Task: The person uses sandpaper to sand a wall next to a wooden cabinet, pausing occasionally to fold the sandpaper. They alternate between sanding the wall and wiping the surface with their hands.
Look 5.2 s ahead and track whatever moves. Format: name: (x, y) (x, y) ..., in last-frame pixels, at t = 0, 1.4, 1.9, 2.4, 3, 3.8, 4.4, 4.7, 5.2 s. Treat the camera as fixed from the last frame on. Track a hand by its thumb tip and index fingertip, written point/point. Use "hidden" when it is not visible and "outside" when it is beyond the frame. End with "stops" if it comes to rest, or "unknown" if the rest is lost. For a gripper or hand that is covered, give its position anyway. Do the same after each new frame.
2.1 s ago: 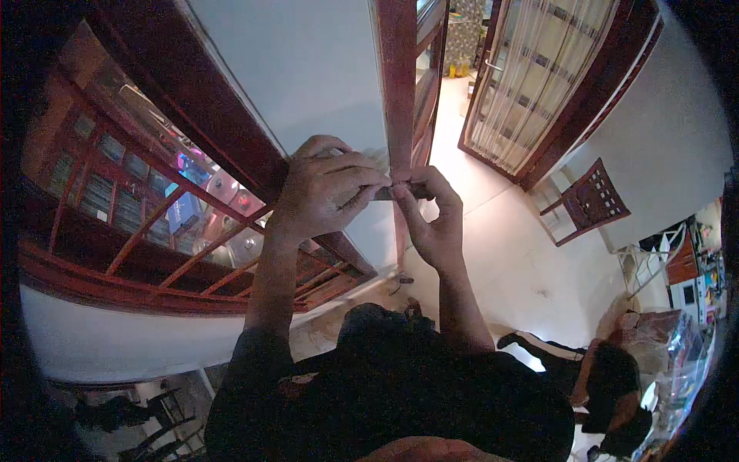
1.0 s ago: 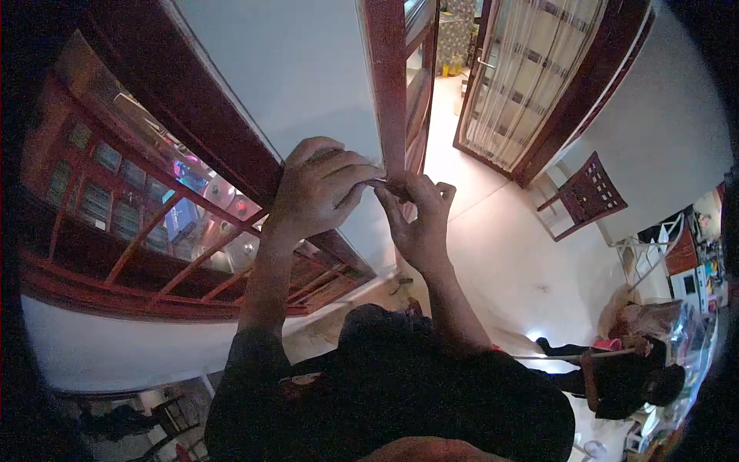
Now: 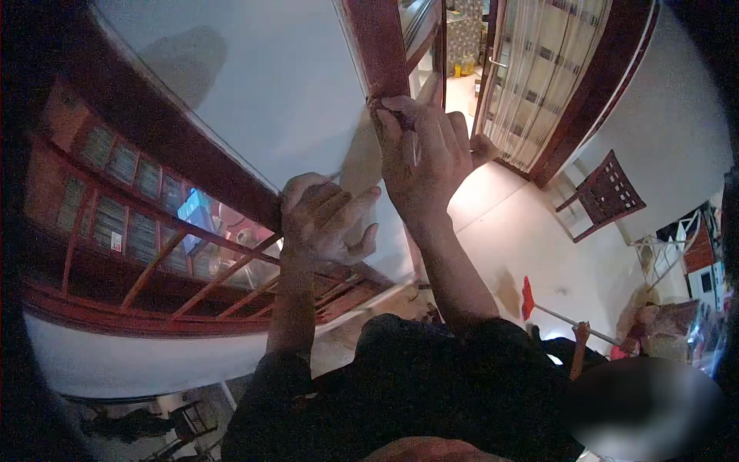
folded sheet of sandpaper: (395, 118) (382, 115) (389, 110) (376, 128) (362, 87) (365, 97) (376, 134) (358, 105) (360, 100)
left hand: (367, 220)/(380, 189) (375, 209)/(356, 198) (382, 212)/(357, 200) (375, 198)/(353, 182) (371, 201)/(354, 184) (363, 210)/(355, 193) (366, 205)/(352, 184) (358, 212)/(348, 194) (361, 202)/(349, 188)
right hand: (380, 115)/(392, 108) (368, 107)/(375, 91) (374, 102)/(381, 87) (359, 119)/(365, 108) (348, 84)/(357, 73) (342, 93)/(354, 78) (359, 120)/(368, 111) (340, 97)/(347, 86) (339, 89)/(347, 77)

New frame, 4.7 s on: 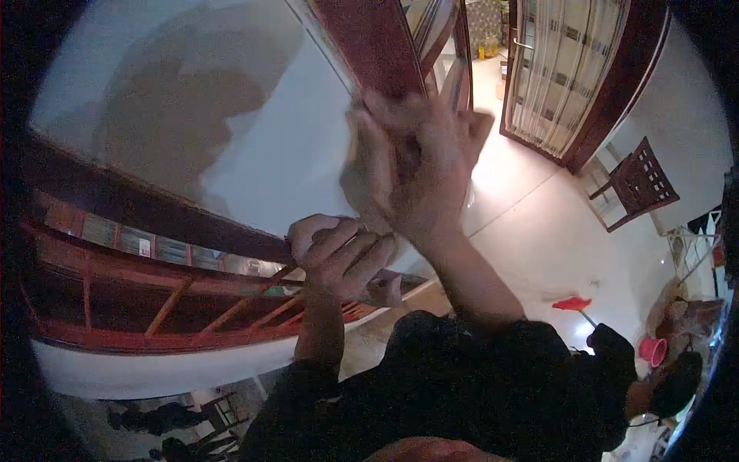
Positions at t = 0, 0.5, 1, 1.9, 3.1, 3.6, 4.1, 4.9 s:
folded sheet of sandpaper: (393, 136) (395, 132) (406, 130) (480, 294) (475, 323) (510, 334) (457, 352) (466, 359)
left hand: (397, 269)/(383, 244) (401, 261)/(384, 240) (404, 252)/(386, 233) (379, 211)/(387, 206) (394, 268)/(396, 265) (395, 267)/(398, 264) (451, 349)/(458, 334) (468, 363)/(469, 346)
right hand: (362, 124)/(372, 109) (360, 113)/(371, 96) (374, 109)/(386, 103) (470, 285)/(472, 285) (485, 308)/(486, 307) (527, 323)/(521, 316) (471, 343)/(471, 340) (477, 359)/(477, 359)

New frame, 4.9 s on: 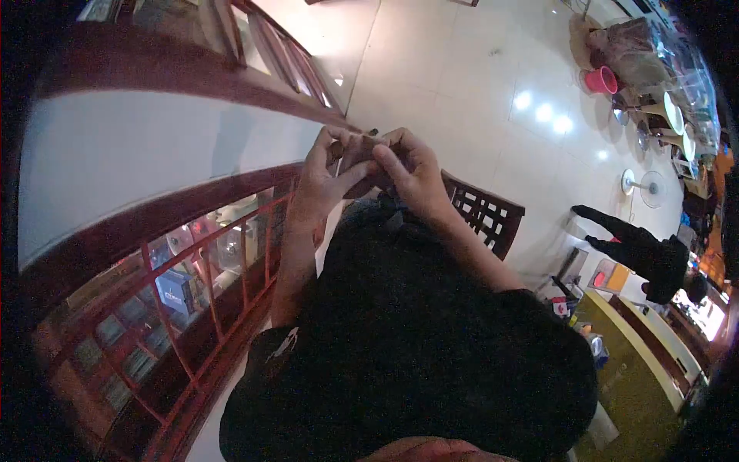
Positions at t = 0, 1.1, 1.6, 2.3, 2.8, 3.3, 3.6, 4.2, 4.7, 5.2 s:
folded sheet of sandpaper: (365, 162) (496, 22) (434, 0) (432, 33) (403, 65) (379, 66) (377, 57) (367, 50) (364, 44) (357, 45)
left hand: (370, 163)/(352, 146) (501, 29)/(486, 26) outside/(438, 7) (436, 25)/(428, 30) (407, 57)/(401, 57) (378, 57)/(376, 58) (376, 48)/(373, 50) (369, 40)/(361, 49) (365, 35)/(361, 43) (360, 37)/(362, 47)
right hand: (376, 151)/(381, 153) (665, 159)/(675, 161) (445, 3)/(435, 6) (432, 26)/(428, 32) (400, 58)/(395, 66) (374, 59)/(370, 68) (373, 49)/(370, 60) (363, 40)/(360, 50) (358, 36)/(357, 45) (351, 36)/(350, 44)

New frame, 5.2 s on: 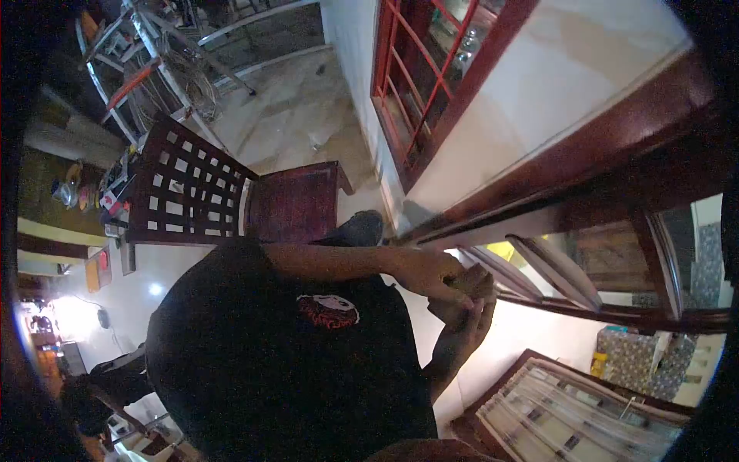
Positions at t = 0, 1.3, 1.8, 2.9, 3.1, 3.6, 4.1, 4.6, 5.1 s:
folded sheet of sandpaper: (464, 293) (371, 202) (321, 181) (397, 201) (437, 169) (446, 162) (450, 176) (437, 183) (429, 197)
left hand: (469, 309)/(454, 297) (365, 202)/(381, 205) (312, 186)/(339, 186) (403, 187)/(414, 161) (403, 193)/(415, 169) stops
right hand: (486, 300)/(476, 288) (358, 171)/(370, 166) (311, 151)/(326, 147) (387, 201)/(406, 201) (419, 174)/(438, 171) (425, 156)/(453, 167) (428, 165)/(451, 169) (419, 170)/(442, 175) (412, 187)/(435, 191)

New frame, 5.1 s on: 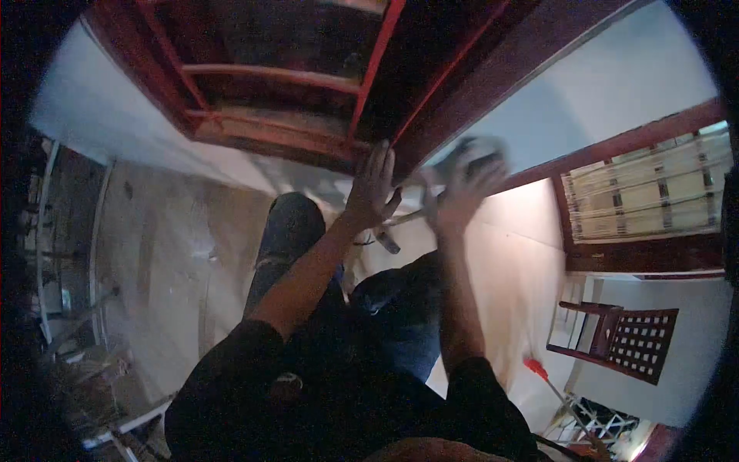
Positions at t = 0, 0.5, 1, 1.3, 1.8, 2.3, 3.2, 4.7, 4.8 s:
folded sheet of sandpaper: (471, 162) (440, 176) (578, 130) (581, 133) (567, 135) (587, 97) (488, 167) (554, 137) (466, 176)
left hand: (400, 189)/(387, 151) (396, 190)/(387, 151) (382, 196)/(380, 158) (312, 130)/(307, 98) (331, 107)/(321, 78) (350, 147)/(345, 121) (404, 213)/(423, 187) (402, 211)/(418, 187) (398, 206)/(412, 183)
right hand: (421, 174)/(471, 143) (407, 183)/(458, 158) (499, 110)/(596, 121) (497, 110)/(594, 116) (484, 124)/(567, 118) (493, 117)/(551, 80) (456, 193)/(479, 156) (483, 136)/(546, 114) (424, 174)/(467, 146)

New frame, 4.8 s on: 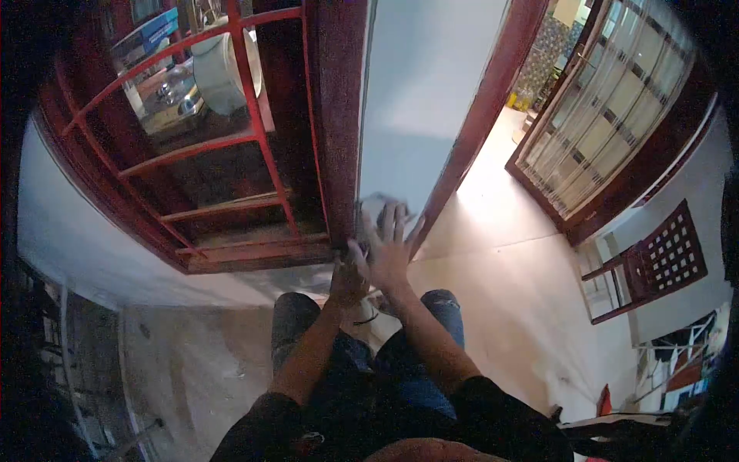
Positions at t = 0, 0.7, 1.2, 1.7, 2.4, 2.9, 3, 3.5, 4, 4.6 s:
folded sheet of sandpaper: (385, 219) (389, 189) (381, 203) (391, 170) (377, 207) (387, 186) (383, 205) (410, 161) (421, 92) (430, 117)
left hand: (366, 270)/(368, 246) (367, 277)/(366, 251) (361, 279)/(366, 254) (368, 276)/(368, 249) (372, 277)/(368, 249) (367, 273)/(364, 245) (363, 262)/(358, 238) (378, 190)/(370, 162) (370, 189)/(366, 171) (373, 192)/(373, 174)
right hand: (354, 234)/(372, 197) (350, 210)/(368, 172) (351, 226)/(370, 189) (355, 187)/(387, 144) (348, 224)/(377, 181) (344, 208)/(376, 162) (346, 228)/(374, 185) (353, 196)/(393, 144) (349, 161)/(395, 93) (362, 181)/(407, 107)

